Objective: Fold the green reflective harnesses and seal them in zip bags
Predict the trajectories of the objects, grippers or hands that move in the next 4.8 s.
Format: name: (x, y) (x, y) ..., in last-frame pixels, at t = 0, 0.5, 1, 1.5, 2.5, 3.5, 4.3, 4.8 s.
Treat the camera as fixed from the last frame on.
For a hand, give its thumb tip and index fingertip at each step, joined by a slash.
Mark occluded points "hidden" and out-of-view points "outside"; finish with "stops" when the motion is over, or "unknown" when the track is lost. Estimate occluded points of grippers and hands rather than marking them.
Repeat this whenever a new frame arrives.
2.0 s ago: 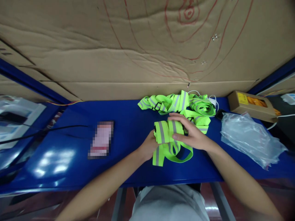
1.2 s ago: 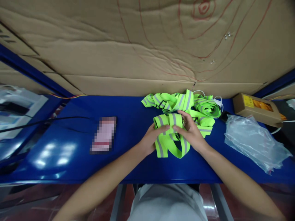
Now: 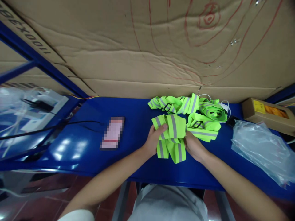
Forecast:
green reflective harness: (170, 134) (170, 133) (170, 132) (171, 134) (184, 130) (172, 129) (173, 132) (175, 132)
clear zip bag: (263, 149) (263, 149) (263, 149) (263, 149) (263, 149) (263, 149) (263, 149) (258, 138)
left hand: (168, 125)/(167, 121) (173, 128)/(169, 122) (172, 129)/(170, 120) (174, 136)/(170, 119) (176, 137)/(187, 136) (174, 133)/(176, 123) (177, 135)/(177, 126) (180, 136)/(179, 127)
right hand: (177, 129)/(169, 130) (177, 127)/(169, 129) (174, 138)/(173, 135) (181, 137)/(180, 116) (182, 129)/(183, 119) (178, 131)/(183, 114) (232, 139)/(221, 126) unknown

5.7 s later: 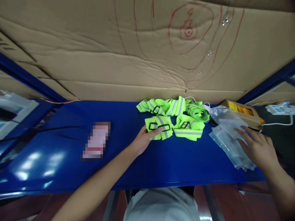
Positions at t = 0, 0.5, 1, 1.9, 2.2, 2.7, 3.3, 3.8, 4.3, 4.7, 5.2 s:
green reflective harness: (159, 127) (168, 140) (163, 131) (158, 126) (158, 125) (159, 127) (156, 125) (156, 125) (166, 134) (172, 130) (173, 129)
clear zip bag: (229, 125) (196, 118) (188, 126) (179, 121) (178, 120) (180, 118) (172, 113) (171, 120) (184, 130) (187, 130) (181, 124)
left hand: (163, 129)/(163, 122) (167, 147)/(169, 127) (166, 135)/(166, 126) (160, 127)/(161, 122) (161, 126)/(160, 120) (165, 130)/(162, 122) (162, 127)/(160, 122) (158, 125)/(158, 120) (163, 136)/(165, 124) (165, 134)/(165, 122) (163, 131)/(166, 129)
right hand: (239, 139)/(235, 131) (180, 130)/(182, 133) (178, 124)/(179, 129) (173, 129)/(173, 130) (172, 131)/(173, 131) (173, 133)/(172, 127) (168, 136)/(170, 136) (163, 139)/(162, 140) (168, 142)/(164, 134) (169, 139)/(169, 129) (169, 138)/(168, 127)

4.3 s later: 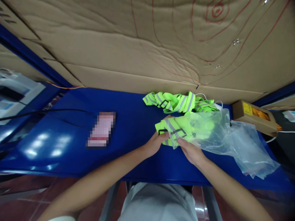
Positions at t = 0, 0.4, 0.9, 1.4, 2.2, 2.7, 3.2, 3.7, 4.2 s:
green reflective harness: (173, 131) (181, 127) (182, 126) (185, 127) (179, 134) (172, 140) (173, 148) (170, 142) (176, 140)
clear zip bag: (201, 130) (203, 130) (197, 123) (192, 126) (181, 136) (172, 137) (173, 145) (170, 139) (177, 136)
left hand: (171, 133)/(173, 120) (173, 131)/(174, 118) (172, 128)/(174, 126) (172, 131)/(172, 129) (175, 141)/(180, 127) (173, 129)/(173, 121) (172, 129)/(175, 124) (165, 116)/(169, 114) (168, 119)/(168, 112)
right hand: (176, 139)/(171, 130) (176, 137)/(177, 126) (176, 136)/(176, 124) (170, 143)/(167, 128) (197, 129)/(176, 155) (183, 127)/(185, 118) (182, 127)/(182, 126) (183, 125)/(183, 127) (190, 124)/(188, 125)

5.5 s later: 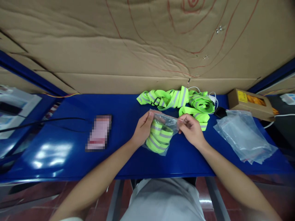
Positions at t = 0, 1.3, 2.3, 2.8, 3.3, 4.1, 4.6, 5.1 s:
green reflective harness: (159, 138) (162, 147) (162, 150) (163, 151) (163, 151) (159, 142) (170, 126) (148, 114)
clear zip bag: (161, 134) (163, 143) (163, 147) (163, 148) (163, 149) (160, 139) (171, 124) (148, 112)
left hand: (153, 112)/(161, 114) (169, 127)/(171, 120) (164, 123)/(166, 127) (167, 127)/(167, 128) (168, 128)/(168, 129) (158, 115)/(161, 120) (172, 135)/(162, 110) unknown
right hand: (177, 121)/(179, 124) (173, 128)/(175, 128) (172, 129)/(173, 130) (171, 130)/(171, 130) (171, 131)/(170, 130) (174, 123)/(173, 126) (185, 115)/(181, 117) (182, 117)/(179, 117)

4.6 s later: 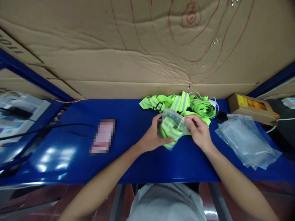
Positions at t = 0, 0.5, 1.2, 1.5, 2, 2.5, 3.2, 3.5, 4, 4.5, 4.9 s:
green reflective harness: (171, 130) (149, 118) (125, 105) stops
clear zip bag: (173, 128) (150, 116) (125, 104) stops
green reflective harness: (156, 103) (156, 103) (156, 103) (157, 108) (151, 131) (150, 124) (151, 124) (152, 132) (150, 129) (159, 137) (158, 140)
right hand: (186, 119)/(182, 121) (183, 121)/(180, 121) (166, 143)/(163, 144) (168, 140)/(164, 140) (166, 141)/(164, 127) (163, 146)/(157, 137) (157, 146)/(153, 131) (164, 155)/(160, 146) (171, 162)/(165, 150) (184, 183)/(179, 165) (178, 170)/(174, 157)

